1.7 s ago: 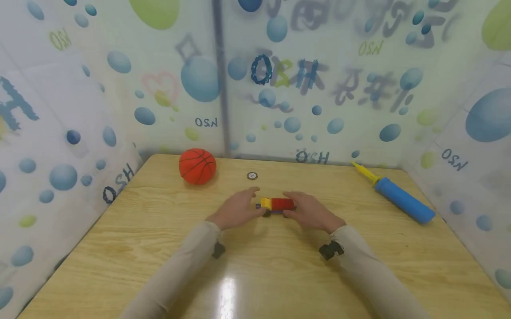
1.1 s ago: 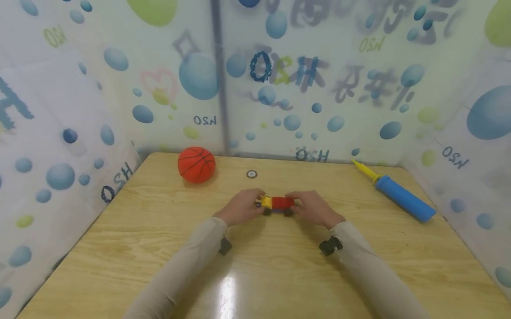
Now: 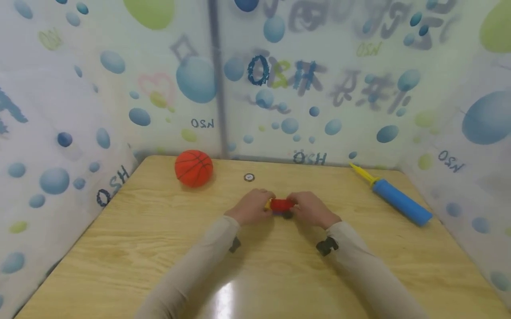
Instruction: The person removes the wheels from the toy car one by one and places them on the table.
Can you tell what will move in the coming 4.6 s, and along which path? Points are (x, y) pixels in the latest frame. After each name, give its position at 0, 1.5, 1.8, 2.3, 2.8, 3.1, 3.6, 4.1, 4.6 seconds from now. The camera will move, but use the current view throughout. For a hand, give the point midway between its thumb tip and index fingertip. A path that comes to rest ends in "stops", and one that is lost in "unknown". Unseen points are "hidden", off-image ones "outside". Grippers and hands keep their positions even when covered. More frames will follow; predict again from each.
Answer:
red, yellow and blue toy car: (277, 206) (267, 200) (269, 203) (268, 205) (267, 204) (258, 202) stops
small black toy wheel: (287, 215) (277, 194) (277, 193) (278, 194) (277, 195) (281, 194) (287, 192) (294, 197) (303, 197)
left hand: (269, 206) (269, 192) (269, 194) (272, 196) (272, 195) (261, 191) (262, 189) (261, 191) (261, 193)
right hand: (284, 206) (275, 192) (273, 193) (269, 196) (269, 197) (285, 192) (283, 190) (292, 195) (301, 194)

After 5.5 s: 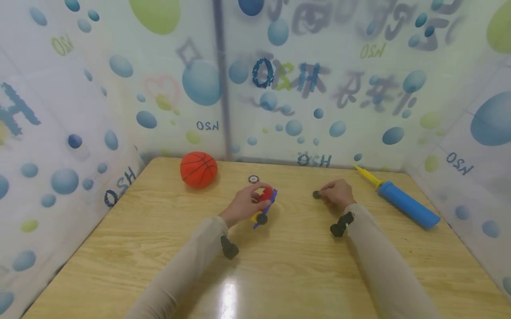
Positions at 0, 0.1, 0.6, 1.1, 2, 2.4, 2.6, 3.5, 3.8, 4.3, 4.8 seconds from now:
right hand: (316, 193) (317, 192) (319, 192) (319, 188) (299, 196) (291, 198) (288, 199) (280, 202) (277, 203) (273, 206) (269, 212)

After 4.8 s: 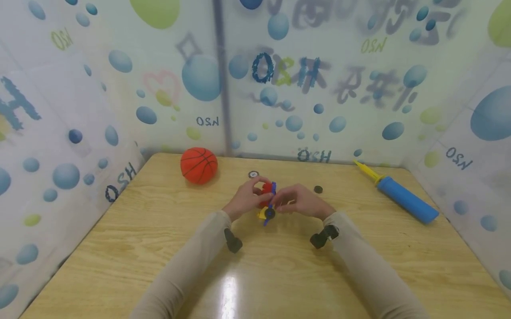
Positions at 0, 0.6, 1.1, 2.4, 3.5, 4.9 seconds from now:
small black toy wheel: (270, 214) (270, 213) (269, 213) (265, 211) (267, 209) (291, 191)
right hand: (269, 208) (266, 211) (262, 214) (256, 214) (257, 212) (288, 189)

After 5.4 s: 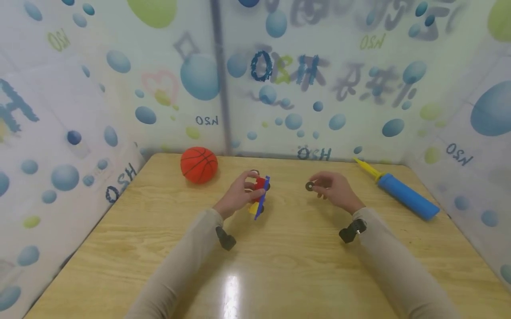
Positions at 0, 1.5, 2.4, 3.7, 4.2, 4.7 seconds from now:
small black toy wheel: (309, 186) (330, 185) stops
left hand: (258, 183) (255, 179) (256, 180) (262, 184) (265, 188) (268, 193)
right hand: (307, 185) (329, 185) (329, 184) (288, 183) (272, 190) (269, 190)

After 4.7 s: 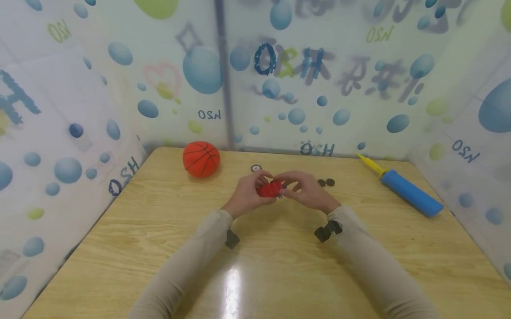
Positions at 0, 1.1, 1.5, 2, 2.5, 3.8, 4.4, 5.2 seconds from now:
red, yellow and blue toy car: (268, 191) (268, 180) (270, 166) (270, 164) (268, 166) (272, 178) (274, 182) (268, 177)
small black toy wheel: hidden (280, 171) (286, 163) (284, 164) (277, 173) (277, 190) (279, 192) (280, 185)
left hand: (271, 189) (261, 176) (256, 163) (261, 154) (259, 155) (267, 168) (269, 171) (265, 164)
right hand: (271, 186) (274, 182) (277, 173) (273, 174) (274, 184) (270, 194) (271, 200) (276, 192)

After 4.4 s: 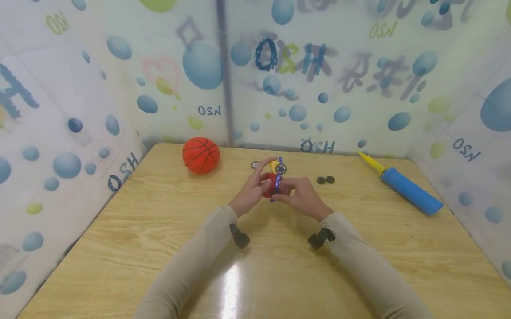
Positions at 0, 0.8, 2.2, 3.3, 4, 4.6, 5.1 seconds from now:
red, yellow and blue toy car: (274, 179) (268, 174) (266, 185) (266, 187) (265, 189) (268, 190) (270, 191)
small black toy wheel: (279, 189) (280, 182) (319, 184) (339, 181) (339, 181) hidden hidden
left hand: (269, 168) (265, 161) (264, 174) (264, 176) (263, 178) (266, 178) (268, 178)
right hand: (271, 197) (276, 189) (317, 181) (338, 179) (338, 177) (318, 171) (301, 176)

